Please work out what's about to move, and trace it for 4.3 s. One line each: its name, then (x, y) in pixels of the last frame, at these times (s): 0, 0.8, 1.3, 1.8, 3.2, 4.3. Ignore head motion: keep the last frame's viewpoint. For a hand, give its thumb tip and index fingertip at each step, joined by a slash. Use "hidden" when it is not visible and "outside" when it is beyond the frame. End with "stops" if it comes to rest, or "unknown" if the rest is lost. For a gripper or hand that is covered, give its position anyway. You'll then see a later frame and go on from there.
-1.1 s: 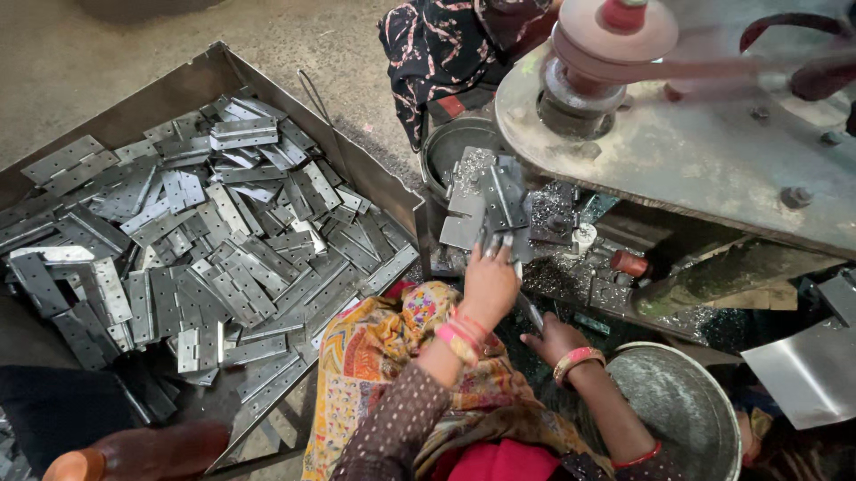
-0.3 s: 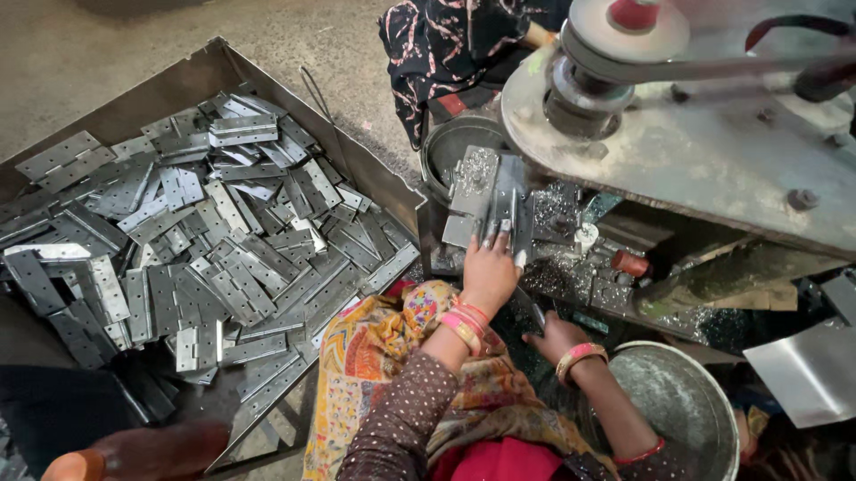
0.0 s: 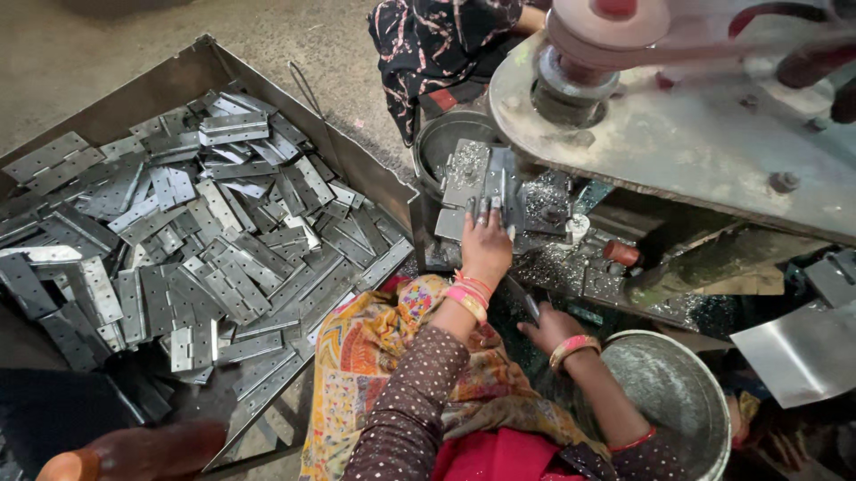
steel butt hinge: (499, 188) (496, 189) (496, 183) (494, 181) (538, 163) (538, 163)
metal drill press lever: (530, 307) (525, 327) (529, 309) (530, 311) (583, 304) (575, 306)
left hand: (510, 236)/(498, 229) (499, 238)/(490, 232) (505, 229)/(498, 226) (502, 232)/(496, 227) (276, 250)/(266, 238) (284, 245)/(260, 225)
right hand: (522, 329)/(543, 321) (518, 337)/(535, 328) (519, 330)/(539, 321) (519, 333)/(538, 323) (559, 323)/(578, 308) (555, 321)/(575, 302)

